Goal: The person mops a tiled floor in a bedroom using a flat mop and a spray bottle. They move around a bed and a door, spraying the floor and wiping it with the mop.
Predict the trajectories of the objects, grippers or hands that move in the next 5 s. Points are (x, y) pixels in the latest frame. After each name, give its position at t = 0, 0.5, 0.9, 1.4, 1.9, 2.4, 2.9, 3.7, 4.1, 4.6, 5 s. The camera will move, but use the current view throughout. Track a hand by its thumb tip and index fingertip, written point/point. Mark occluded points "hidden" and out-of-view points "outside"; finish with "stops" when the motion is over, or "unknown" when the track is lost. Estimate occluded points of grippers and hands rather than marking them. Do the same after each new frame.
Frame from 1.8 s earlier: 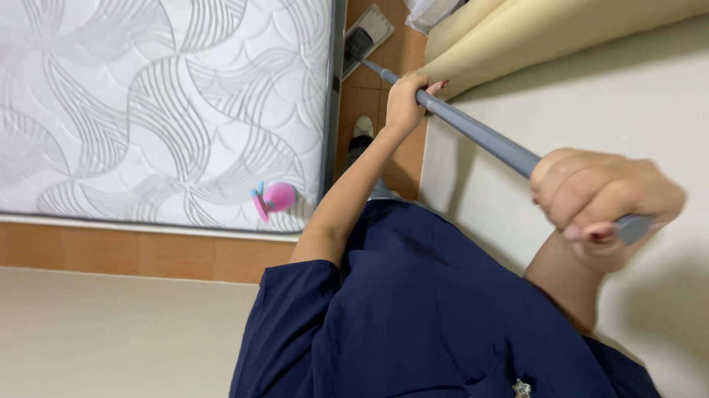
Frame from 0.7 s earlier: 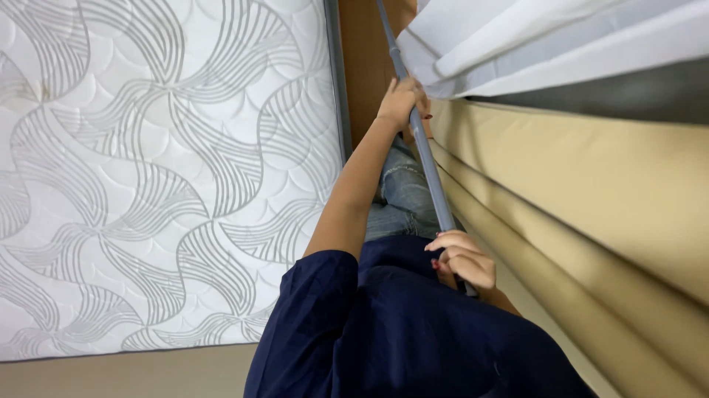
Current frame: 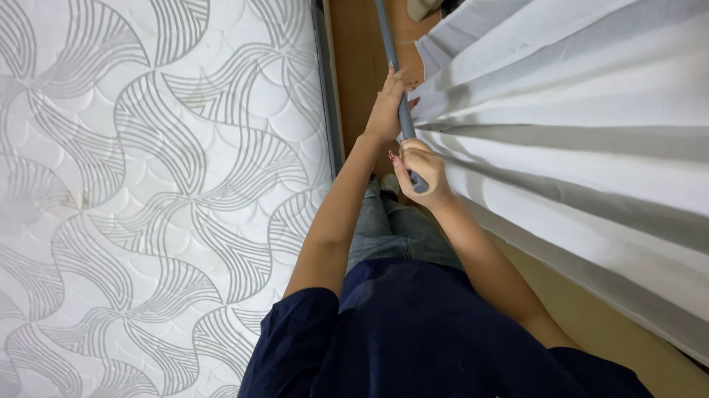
grey flat mop: (392, 57) (407, 24) (425, 54) outside (414, 57) (432, 239) (431, 216) (399, 124) (425, 254) (439, 272) (415, 157)
left hand: (412, 103)/(412, 83) (449, 145)/(451, 130) (491, 186)/(494, 161) (449, 74)/(442, 68) (452, 104)/(445, 100) (501, 293)/(503, 289) (498, 296)/(516, 290) (426, 149)/(429, 144) (496, 311)/(497, 303) (519, 359)/(502, 348) (461, 233)/(461, 232)
right hand: (397, 153)/(405, 167) (470, 203)/(468, 221) (536, 260)/(532, 279) (456, 102)/(447, 129) (464, 159)/(459, 187) outside outside (444, 231)/(438, 247) outside outside (500, 329)/(484, 327)

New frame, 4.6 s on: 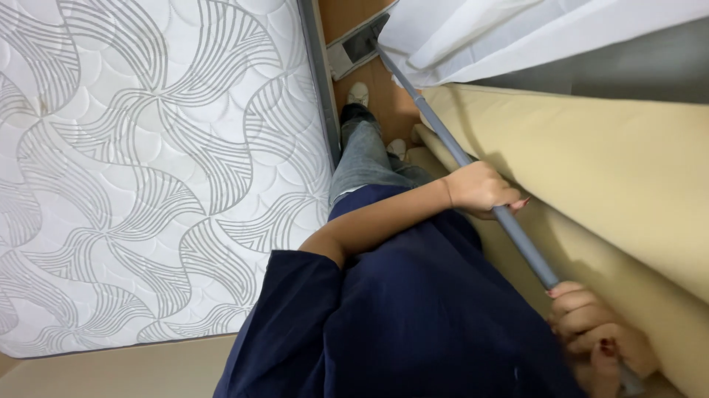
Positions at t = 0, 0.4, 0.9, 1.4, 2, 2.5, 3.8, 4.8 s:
grey flat mop: (422, 104) outside outside (384, 111) (405, 178) (389, 131) (436, 232) (436, 335)
left hand: (517, 204)/(498, 201) (451, 95)/(451, 92) (414, 6)/(407, 8) (459, 183)/(458, 179) (495, 258)/(494, 253) (473, 197)/(471, 188) (505, 281)/(502, 278) (484, 349)/(475, 342)
right hand: (595, 347)/(574, 345) (492, 147)/(475, 156) (420, 46)/(413, 68) (512, 287)/(500, 294) (611, 388)/(589, 394) (575, 310)/(550, 318) outside outside

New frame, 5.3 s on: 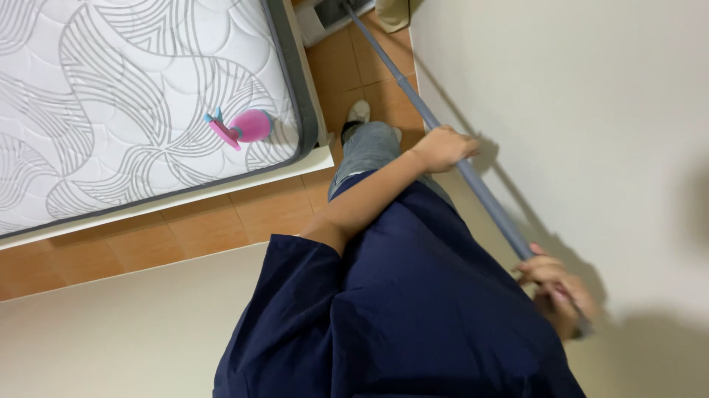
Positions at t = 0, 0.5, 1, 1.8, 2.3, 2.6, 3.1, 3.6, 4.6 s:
grey flat mop: (404, 85) outside (397, 53) (371, 137) (360, 165) (393, 179) (367, 204) (411, 230) (357, 219)
left hand: (464, 154)/(468, 152) (384, 48)/(390, 46) (468, 124)/(462, 125) (439, 176)/(439, 172) (428, 210)/(428, 195) (453, 239)/(455, 226) (425, 232)/(416, 231) (460, 236)/(462, 234) (409, 207)/(398, 210)
right hand: (557, 286)/(544, 284) (430, 126)/(420, 134) (610, 252)/(551, 257) (521, 334)/(515, 335) outside outside outside outside outside

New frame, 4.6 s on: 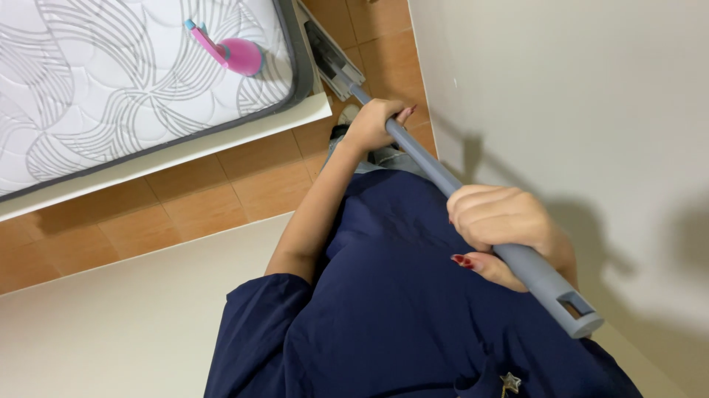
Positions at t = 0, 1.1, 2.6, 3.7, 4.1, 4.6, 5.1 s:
grey flat mop: (359, 93) (389, 92) (365, 76) (427, 81) (397, 105) (355, 103) (354, 145)
left hand: (415, 114)/(403, 122) (441, 112)/(436, 114) (419, 103)/(408, 108) (483, 125)/(466, 128) (447, 131)/(429, 138) (407, 149)/(395, 148) (384, 200)/(375, 193)
right hand: (467, 259)/(498, 254) (484, 238)/(504, 243) (442, 249)/(477, 239) (506, 238)/(530, 255) (503, 278)/(531, 281) (436, 264)/(434, 286) (359, 328)/(341, 348)

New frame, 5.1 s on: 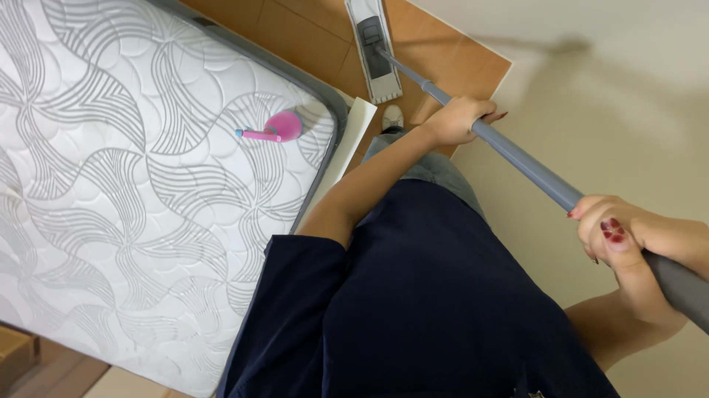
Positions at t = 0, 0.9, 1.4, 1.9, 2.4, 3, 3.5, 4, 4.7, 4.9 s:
grey flat mop: (431, 88) (458, 221) (426, 218) (405, 220) (386, 301) (390, 320) (387, 289) (396, 301) outside outside
pink spray bottle: (278, 127) (278, 127) (278, 127) (278, 127) (278, 127) (278, 127) (276, 119) (292, 170) (309, 338) (304, 333)
left hand: (499, 119)/(483, 122) (473, 247)/(480, 252) (425, 252)/(440, 253) (402, 225)/(410, 211) (381, 312)/(391, 299) (317, 179)/(295, 156) (306, 115)/(257, 105) (285, 150)/(284, 143) (321, 304)/(313, 302) (308, 299)/(296, 295)
right hand: (612, 225)/(608, 261) outside outside/(406, 391) (357, 355)/(350, 361) outside outside outside outside outside outside

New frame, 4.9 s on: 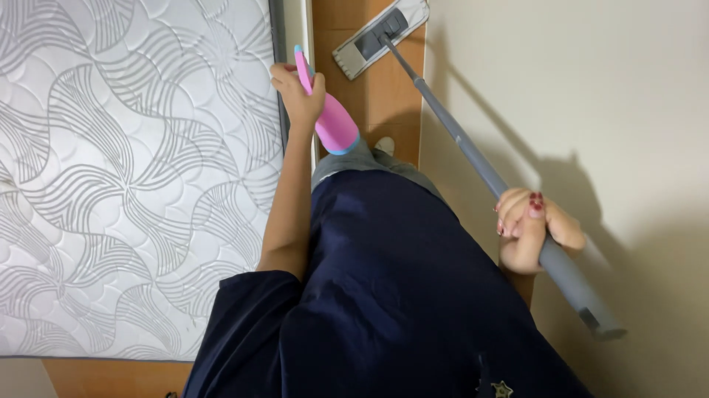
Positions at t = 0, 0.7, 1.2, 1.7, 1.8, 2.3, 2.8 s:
grey flat mop: (421, 85) (426, 119) (421, 123) (403, 136) (395, 144) (361, 225) (379, 310)
pink spray bottle: (330, 117) (350, 126) (350, 152) (334, 183) (332, 192) (321, 246) (332, 285)
left hand: (316, 76)/(296, 69) (352, 61)/(350, 81) (369, 91)/(366, 108) (335, 125)/(337, 141) (332, 134)/(333, 154) (323, 197)/(324, 213) (336, 243)/(334, 251)
right hand: (537, 203)/(525, 220) (575, 242)/(553, 266) (563, 244)/(559, 252) (537, 256)/(532, 259) (527, 258)/(521, 262) (475, 340)/(472, 345) outside

